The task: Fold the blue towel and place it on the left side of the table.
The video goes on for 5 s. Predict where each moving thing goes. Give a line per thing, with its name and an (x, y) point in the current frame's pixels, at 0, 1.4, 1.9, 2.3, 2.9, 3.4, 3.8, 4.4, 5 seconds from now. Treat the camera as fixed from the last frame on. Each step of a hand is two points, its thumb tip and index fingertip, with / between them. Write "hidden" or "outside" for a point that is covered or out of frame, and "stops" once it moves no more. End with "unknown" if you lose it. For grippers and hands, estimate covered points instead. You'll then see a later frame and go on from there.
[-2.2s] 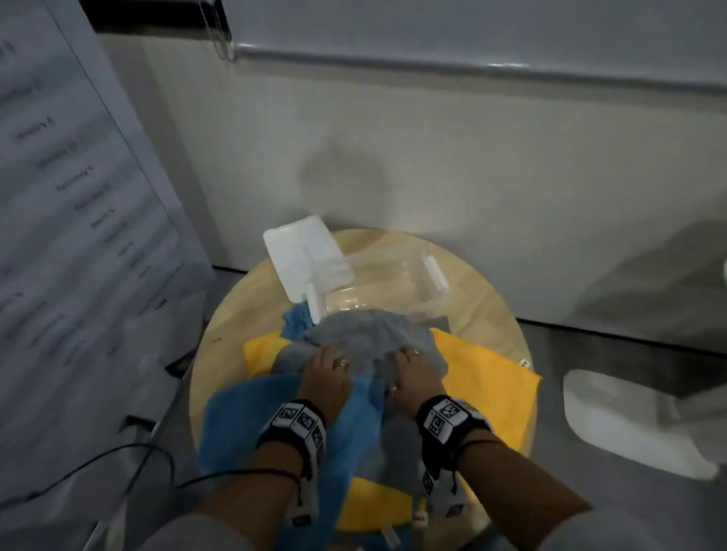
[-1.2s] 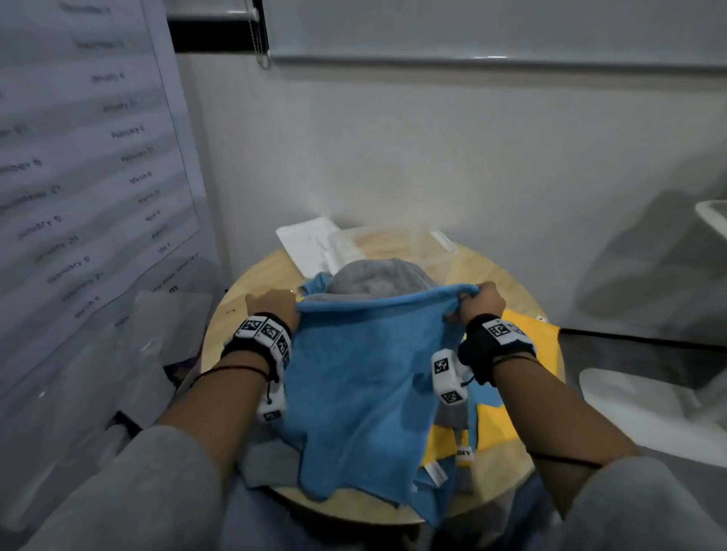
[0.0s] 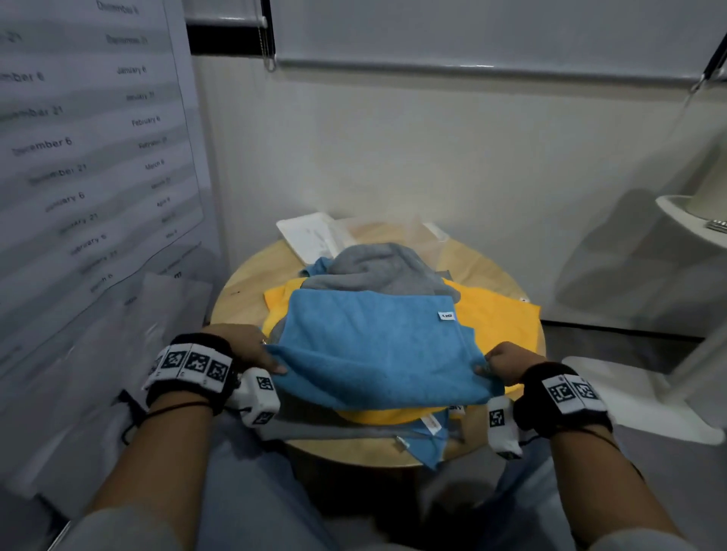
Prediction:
blue towel: (377, 350) (376, 323) (377, 319) (379, 310) (368, 282) (373, 281) (370, 274) (375, 209) (385, 320)
left hand: (284, 371)/(259, 368) (300, 295)/(293, 307) (300, 285)/(294, 293) (305, 284)/(296, 293) (358, 262)/(351, 246) (373, 257)/(359, 239) (350, 250)/(366, 227) (323, 202)/(336, 201) (372, 325)/(379, 308)
right hand: (474, 365)/(488, 380) (446, 297)/(445, 301) (456, 302)/(458, 295) (456, 285)/(455, 295) (370, 263)/(374, 258) (375, 272)/(370, 259) (387, 299)/(392, 258) (425, 238)/(427, 230) (396, 322)/(405, 309)

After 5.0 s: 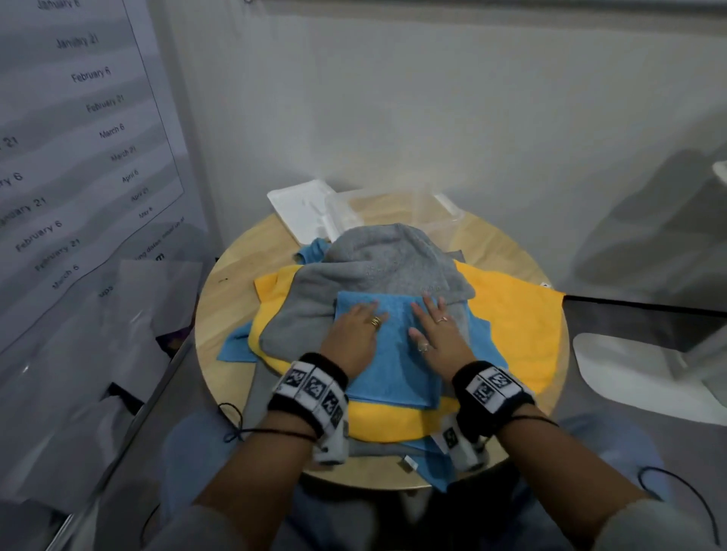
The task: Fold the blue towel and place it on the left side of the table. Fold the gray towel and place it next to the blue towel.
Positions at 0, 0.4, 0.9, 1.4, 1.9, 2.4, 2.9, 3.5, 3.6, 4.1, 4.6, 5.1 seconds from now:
blue towel: (392, 350) (388, 347) (341, 287) (248, 240) (253, 244) (255, 257) stops
gray towel: (375, 273) (375, 273) (375, 273) (375, 273) (375, 273) (397, 299) (433, 316) (385, 308) (386, 292) (395, 213) (390, 366) (389, 393)
left hand: (375, 328)/(383, 306) (375, 334)/(337, 322) (310, 277)/(288, 266) (230, 259)/(218, 227) (244, 260)/(243, 235) (328, 334)/(320, 308) (342, 334)/(345, 334) (309, 211)/(299, 225) (292, 189)/(291, 202) (276, 77)/(282, 89) (244, 415)/(261, 408) (285, 338)/(288, 336)
right hand: (404, 327)/(413, 306) (407, 326)/(432, 321) (370, 259)/(370, 255) (276, 243)/(280, 229) (276, 251)/(290, 238) (339, 343)/(344, 306) (380, 331)/(360, 298) (431, 267)/(435, 258) (451, 258)/(452, 252) (554, 173)/(540, 146) (512, 401)/(517, 419) (496, 355)/(503, 373)

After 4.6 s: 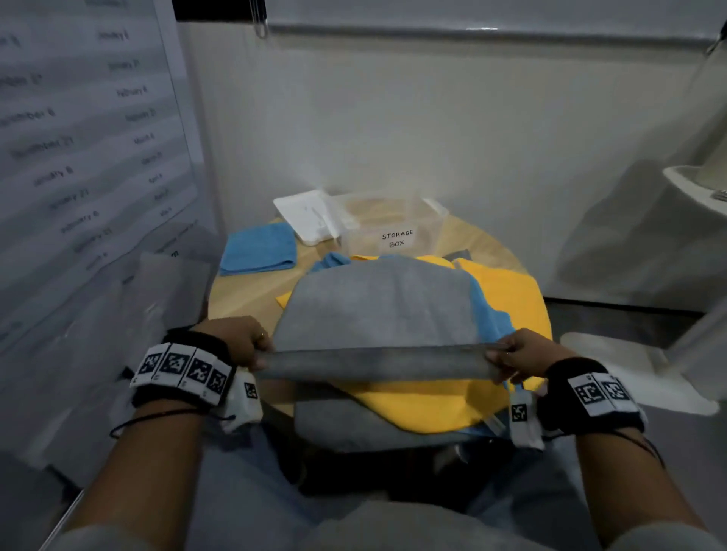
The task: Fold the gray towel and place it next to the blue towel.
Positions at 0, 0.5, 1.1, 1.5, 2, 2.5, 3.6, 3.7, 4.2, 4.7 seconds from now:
gray towel: (381, 318) (382, 352) (388, 356) (380, 357) (381, 351) (374, 355) (397, 335) (395, 340) (393, 340) (393, 334)
left hand: (254, 366)/(270, 363) (290, 306)/(293, 307) (315, 303)/(309, 315) (313, 301)/(308, 306) (306, 286)/(303, 280) (304, 287)/(300, 281) (304, 269)/(305, 259) (317, 286)/(305, 272) (416, 360)/(409, 330) (417, 362)/(408, 331)
right hand: (487, 355)/(491, 368) (474, 321)/(480, 335) (456, 305)/(470, 315) (461, 303)/(465, 313) (467, 294)/(468, 295) (459, 313)/(452, 313) (499, 268)/(499, 272) (487, 278)/(490, 279) (490, 348)/(505, 367) (498, 341)/(507, 350)

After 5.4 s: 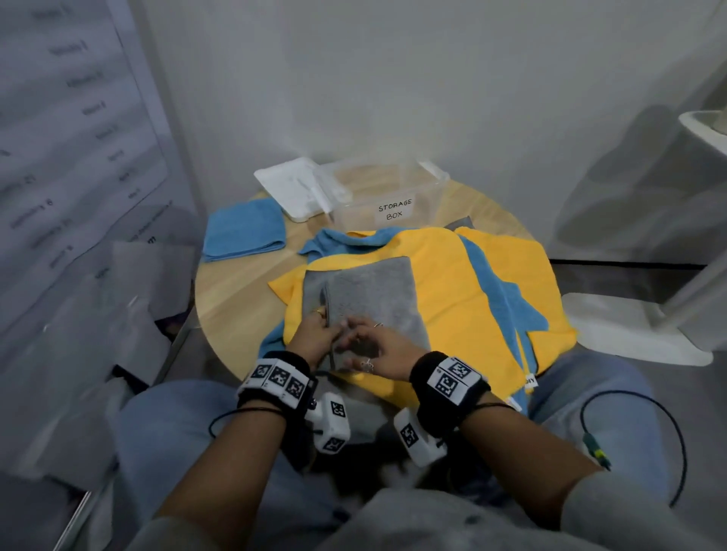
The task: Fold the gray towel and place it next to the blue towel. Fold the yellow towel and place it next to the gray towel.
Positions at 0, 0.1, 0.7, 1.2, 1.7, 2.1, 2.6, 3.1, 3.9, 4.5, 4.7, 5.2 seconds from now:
gray towel: (366, 307) (361, 307) (347, 314) (347, 311) (351, 301) (349, 297) (301, 279) (248, 287) (196, 209) (225, 255) (224, 243) (280, 283)
yellow towel: (449, 307) (449, 307) (449, 307) (449, 307) (449, 307) (449, 307) (449, 307) (449, 307) (449, 307) (449, 307) (449, 307) (380, 323)
left hand: (351, 317)/(347, 316) (340, 327)/(327, 296) (317, 332)/(315, 294) (318, 318)/(310, 292) (356, 329)/(331, 289) (342, 321)/(316, 321) (293, 275)/(283, 298) (244, 303)/(246, 293) (207, 254)/(198, 234) (229, 308)/(220, 279) (256, 285)/(240, 252) (340, 331)/(306, 282)
right hand: (347, 362)/(341, 349) (363, 347)/(356, 333) (379, 345)/(384, 311) (398, 322)/(381, 303) (403, 329)/(385, 285) (384, 280)/(403, 260) (369, 273)/(365, 270) (304, 296)/(312, 298) (271, 240)/(262, 212) (280, 286)/(285, 264) (298, 257)/(298, 244) (424, 287)/(414, 275)

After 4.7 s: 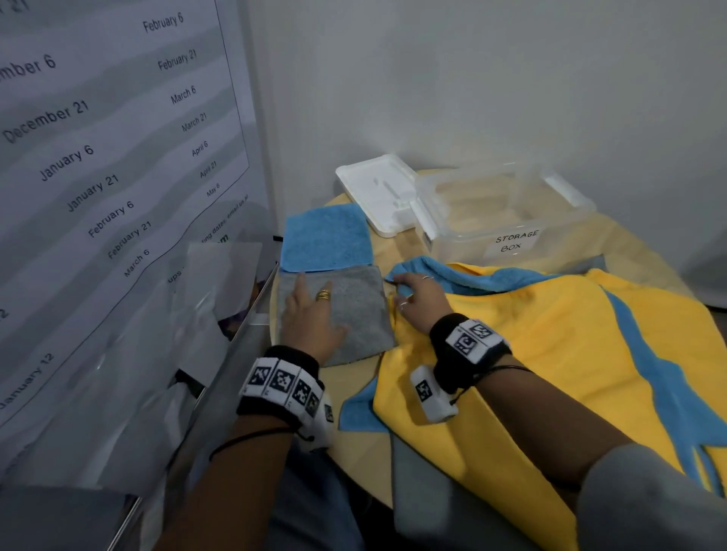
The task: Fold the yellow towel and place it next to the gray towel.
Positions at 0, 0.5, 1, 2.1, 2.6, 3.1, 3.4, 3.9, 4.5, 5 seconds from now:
gray towel: (343, 314) (353, 326) stops
yellow towel: (540, 364) (502, 415) (529, 418) (595, 235) (604, 300) (555, 422) (547, 406) (521, 379) (536, 359) (617, 234)
left hand: (345, 326)/(328, 281) (442, 399)/(404, 329) (467, 350)/(463, 342) (469, 127)/(464, 141) (432, 320)/(437, 321) (397, 406)/(370, 432) (415, 328)/(402, 359) (438, 292)/(425, 306) (440, 257)/(427, 253) (471, 138)/(476, 145)
right hand: (396, 296)/(395, 276) (558, 359)/(543, 338) (526, 343)/(528, 321) outside outside outside (723, 399)/(707, 406) (654, 357)/(648, 355) (706, 339)/(693, 336) outside

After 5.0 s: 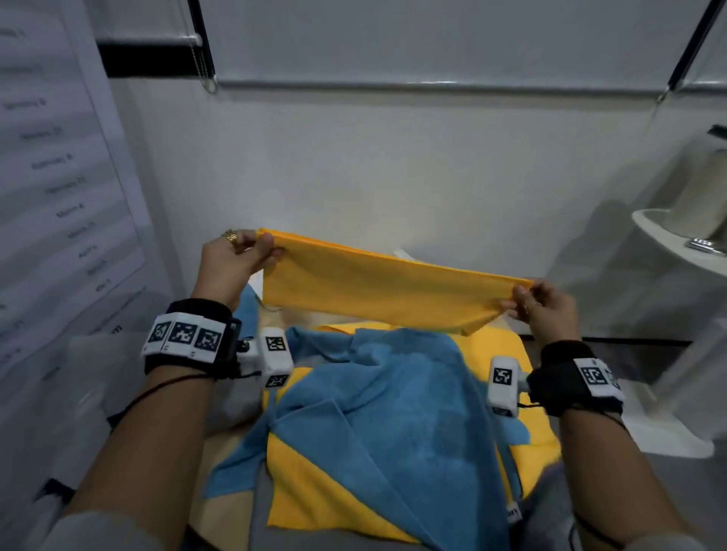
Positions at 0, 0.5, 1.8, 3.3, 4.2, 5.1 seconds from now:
yellow towel: (386, 290) (379, 409) (367, 415) (371, 417) (357, 415) (352, 418)
left hand: (267, 236)/(269, 241) (282, 440)/(279, 429) (447, 442)/(428, 385) (438, 433)/(425, 391) (420, 463)/(410, 416) (396, 371)/(409, 389)
right hand: (515, 284)/(522, 289) (489, 448)/(486, 444) (479, 389)/(481, 403) (466, 402)/(485, 417) (453, 382)/(465, 376) (442, 381)/(440, 394)

